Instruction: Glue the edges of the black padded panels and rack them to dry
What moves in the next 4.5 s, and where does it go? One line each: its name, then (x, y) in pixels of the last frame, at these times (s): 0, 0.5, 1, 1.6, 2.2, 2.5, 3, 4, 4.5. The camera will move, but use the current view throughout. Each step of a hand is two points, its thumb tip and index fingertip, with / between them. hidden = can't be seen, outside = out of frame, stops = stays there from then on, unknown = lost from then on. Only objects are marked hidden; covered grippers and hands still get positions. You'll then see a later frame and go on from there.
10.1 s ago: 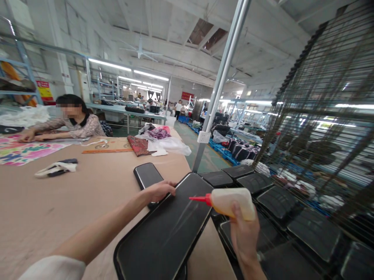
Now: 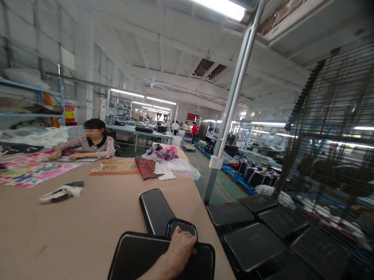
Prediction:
glue bottle with red nozzle: hidden outside outside (333, 261) (288, 263) (285, 260) (280, 261) (290, 267) (307, 279)
black padded panel: (161, 259) outside outside outside outside outside outside outside outside
left hand: (195, 254)/(194, 251) outside outside outside outside outside outside outside outside

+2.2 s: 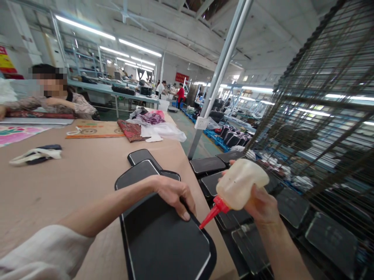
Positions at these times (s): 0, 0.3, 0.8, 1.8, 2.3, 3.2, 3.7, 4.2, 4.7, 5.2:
glue bottle with red nozzle: (240, 185) (238, 184) (235, 185) (240, 187) (248, 192) (245, 196) (246, 202) (245, 205) (249, 206) (256, 211)
black padded panel: (161, 228) (161, 230) (162, 229) (159, 228) (152, 226) (150, 225) (149, 223) (147, 219) (147, 214) (147, 222)
left hand: (190, 223)/(198, 227) (192, 228)/(199, 230) (191, 228)/(199, 231) (189, 223)/(195, 226) (181, 202)/(182, 206) (177, 194)/(177, 199) (176, 193)/(176, 197) (174, 190)/(174, 193) (171, 184)/(172, 187) (172, 180)/(171, 182)
right hand: (254, 183)/(236, 163) (253, 182)/(235, 162) (247, 181)/(231, 163) (254, 185)/(237, 165) (260, 194)/(257, 177) (253, 196)/(254, 184) (254, 203)/(255, 188) (256, 206)/(253, 191) (257, 208)/(256, 195) (259, 211)/(269, 203)

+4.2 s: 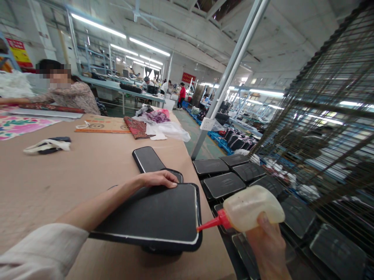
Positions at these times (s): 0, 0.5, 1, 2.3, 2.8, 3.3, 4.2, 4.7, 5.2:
glue bottle with red nozzle: (250, 208) (254, 210) (261, 216) (242, 205) (238, 206) (239, 209) (239, 212) stops
black padded panel: (151, 214) (150, 210) (150, 217) (153, 222) (156, 223) (161, 220) (169, 206) (168, 200) (167, 191)
left hand: (178, 188)/(178, 191) (175, 182)/(175, 185) (176, 178)/(175, 180) (174, 176)/(170, 180) (174, 177)/(171, 180) (176, 175)/(175, 178) (174, 169)/(176, 171) (172, 167)/(172, 169) (163, 163)/(164, 165)
right hand: (262, 210)/(259, 195) (263, 212)/(262, 200) (265, 215)/(275, 208) (245, 206)/(251, 196) (244, 207)/(248, 196) (246, 210)/(248, 198) (245, 215)/(247, 204) (242, 215)/(246, 203) (242, 217)/(247, 208)

